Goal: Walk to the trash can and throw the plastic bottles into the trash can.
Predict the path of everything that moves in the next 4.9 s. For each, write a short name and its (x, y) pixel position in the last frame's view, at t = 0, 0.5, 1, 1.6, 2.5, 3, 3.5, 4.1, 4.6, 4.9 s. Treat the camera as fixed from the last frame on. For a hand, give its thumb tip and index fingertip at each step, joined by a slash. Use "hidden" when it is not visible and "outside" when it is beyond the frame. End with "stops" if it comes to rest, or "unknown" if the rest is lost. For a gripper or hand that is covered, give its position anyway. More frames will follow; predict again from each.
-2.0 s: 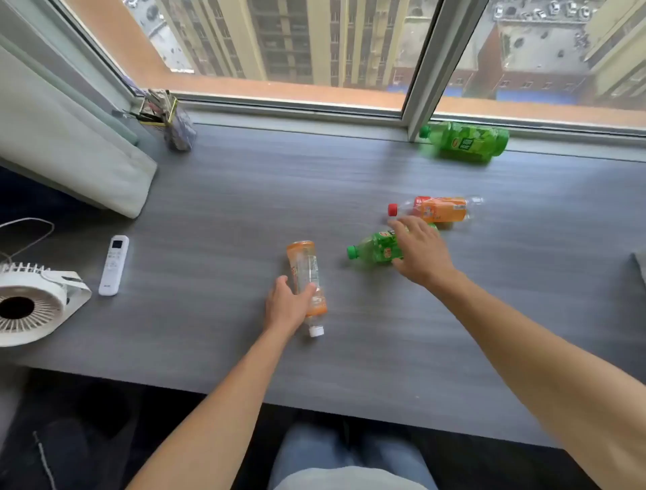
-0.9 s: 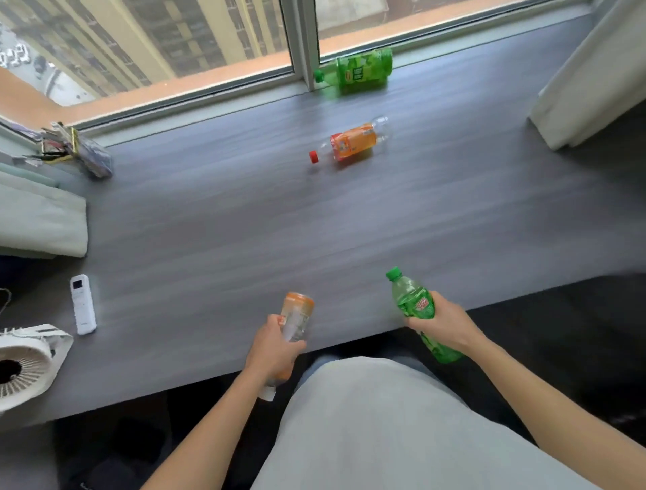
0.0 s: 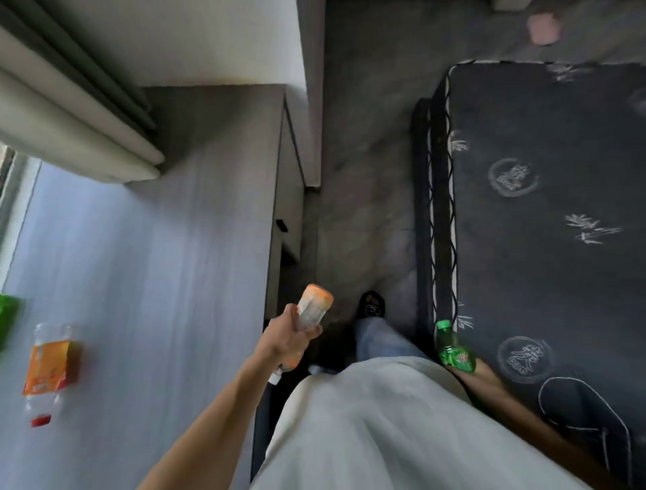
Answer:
white-capped bottle with orange and white label: (301, 327) (314, 259) (342, 120) (374, 20) outside outside outside outside outside outside
green Mountain Dew bottle: (460, 366) (501, 156) (495, 58) outside outside outside outside outside outside outside
left hand: (320, 327)/(299, 323) (327, 265)/(307, 261) (352, 133)/(336, 136) (381, 41)/(361, 47) outside outside outside outside outside outside
right hand: (442, 373)/(447, 368) (453, 218)/(459, 222) (464, 150)/(473, 151) (483, 41)/(489, 50) outside outside outside outside outside outside

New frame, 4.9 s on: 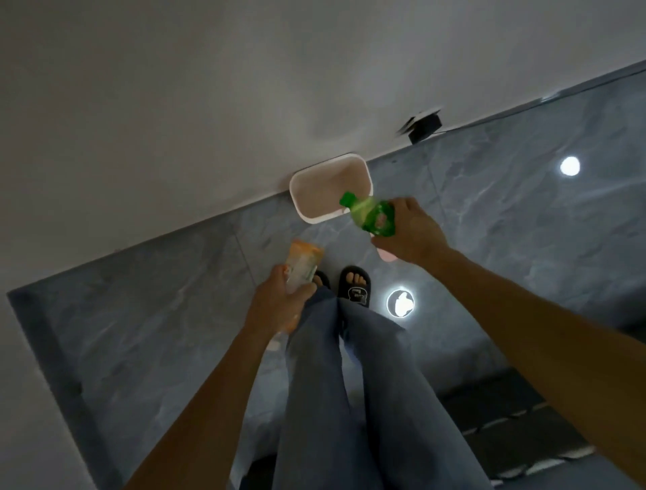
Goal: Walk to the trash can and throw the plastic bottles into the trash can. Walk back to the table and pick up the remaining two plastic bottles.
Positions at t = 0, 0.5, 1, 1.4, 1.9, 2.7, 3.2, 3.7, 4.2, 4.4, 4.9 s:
white-capped bottle with orange and white label: (295, 288) (308, 229) (310, 215) (317, 198) (336, 190) (334, 201) (334, 201) (334, 201) (334, 201) hidden hidden
green Mountain Dew bottle: (384, 219) (333, 189) (328, 188) (325, 188) (325, 188) (325, 188) (325, 188) (325, 188) (325, 188) (325, 188) hidden
left hand: (315, 283)/(292, 272) (322, 229)/(309, 221) (321, 219)/(309, 208) (330, 203)/(314, 191) (343, 197)/(337, 181) (321, 229)/(323, 227) (285, 382)/(286, 375) (274, 485)/(278, 468) outside outside outside
right hand: (374, 243)/(390, 212) (327, 202)/(324, 181) (323, 205)/(325, 196) (340, 206)/(341, 208) (352, 216)/(345, 209) (361, 232)/(354, 224) (445, 359)/(439, 361) (501, 370)/(498, 367) (257, 477)/(275, 462) outside outside

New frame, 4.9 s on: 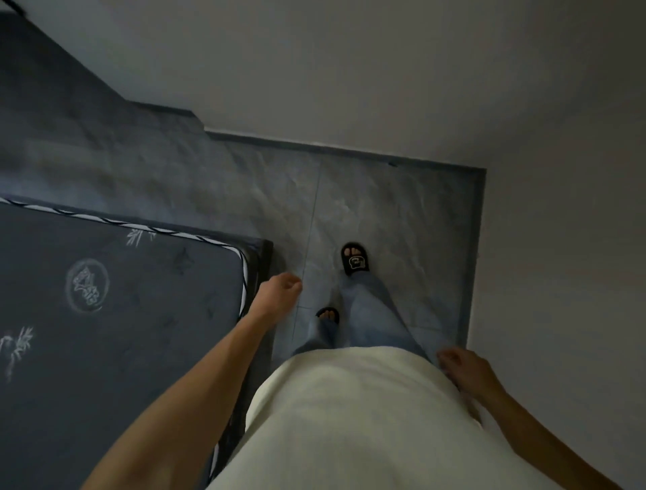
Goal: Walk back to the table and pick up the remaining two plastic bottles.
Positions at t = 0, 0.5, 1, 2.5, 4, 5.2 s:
left hand: (297, 287)/(301, 287) (269, 296)/(274, 299) (200, 249)/(209, 252) outside outside outside
right hand: (443, 357)/(439, 368) (379, 189)/(379, 195) (273, 126)/(276, 131) (15, 24)/(28, 33) outside outside

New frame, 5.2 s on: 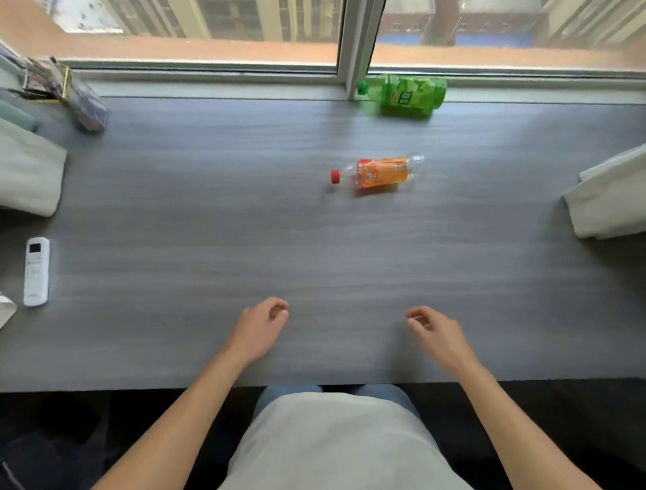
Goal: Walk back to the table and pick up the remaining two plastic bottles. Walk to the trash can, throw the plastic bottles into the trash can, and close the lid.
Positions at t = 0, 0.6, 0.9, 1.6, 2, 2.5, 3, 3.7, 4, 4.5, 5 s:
red-capped clear bottle with orange label: (380, 172) (380, 172) (380, 170) (342, 215) (315, 311) (301, 350) (427, 389) (472, 412) (533, 407) outside outside
green tea bottle with leafy green label: (405, 93) (405, 93) (402, 93) (424, 181) (432, 317) (443, 405) outside outside outside outside outside
left hand: (283, 314)/(288, 310) (387, 165)/(379, 143) (389, 182)/(381, 152) (346, 231)/(337, 214) (326, 324)/(315, 303) (307, 371)/(301, 346) (422, 411)/(427, 381) (469, 431)/(474, 406) (536, 428)/(531, 401) outside outside
right hand: (412, 322)/(406, 319) (412, 111)/(417, 84) (396, 112)/(402, 70) (416, 186)/(429, 174) (418, 319)/(430, 307) (428, 399)/(442, 395) outside outside outside outside outside

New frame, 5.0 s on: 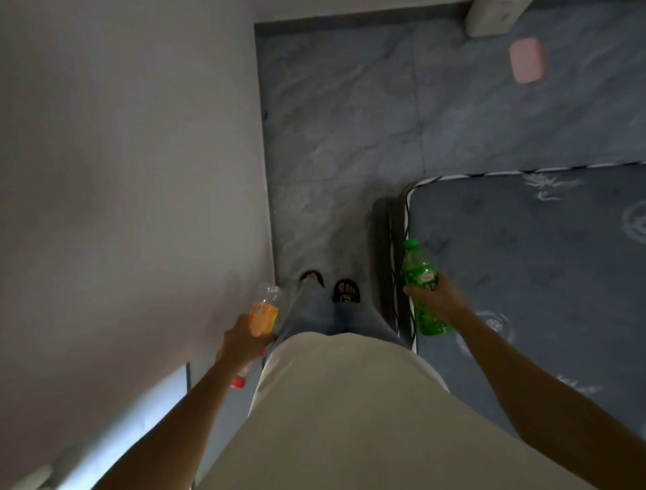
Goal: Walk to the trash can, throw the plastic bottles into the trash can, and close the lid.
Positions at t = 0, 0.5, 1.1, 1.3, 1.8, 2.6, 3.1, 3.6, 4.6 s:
red-capped clear bottle with orange label: (259, 328) (250, 215) (349, 47) (348, 36) outside outside outside outside outside
green tea bottle with leafy green label: (425, 289) (413, 197) (459, 170) (480, 123) (558, 30) outside outside outside outside
left hand: (274, 335)/(256, 326) (267, 220)/(250, 216) (362, 53)/(347, 47) (361, 41)/(345, 38) outside outside outside outside outside
right hand: (404, 292)/(416, 288) (392, 194)/(409, 191) (441, 158)/(448, 168) (466, 105)/(476, 120) outside/(557, 32) outside outside outside outside

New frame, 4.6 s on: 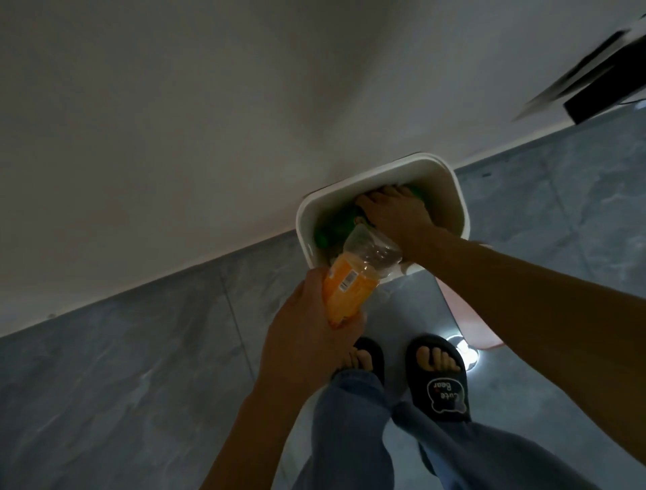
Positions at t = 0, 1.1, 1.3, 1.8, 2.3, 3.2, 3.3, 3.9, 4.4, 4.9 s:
red-capped clear bottle with orange label: (345, 290) (391, 234) (387, 234) (380, 242) (380, 242) (380, 242) (380, 242) hidden hidden hidden
pink trash can lid: (472, 311) (472, 311) (472, 311) (472, 311) (483, 304) (519, 363) (501, 358) (414, 241) (386, 212) (386, 224)
left hand: (365, 310)/(340, 280) (398, 255)/(380, 215) (396, 254)/(378, 223) (490, 236)/(497, 230) (498, 272)/(510, 265) (517, 309)/(551, 299) (506, 304)/(530, 295) (390, 291)/(416, 252) (371, 285)/(385, 230) (357, 290)/(385, 241)
right hand: (366, 229)/(360, 201) (430, 278)/(411, 261) (428, 275)/(411, 262) (491, 307)/(485, 272) (521, 309)/(531, 296) (597, 371)/(589, 344) (593, 360)/(585, 335) (508, 232)/(460, 249) (420, 276)/(401, 266) (393, 288)/(399, 283)

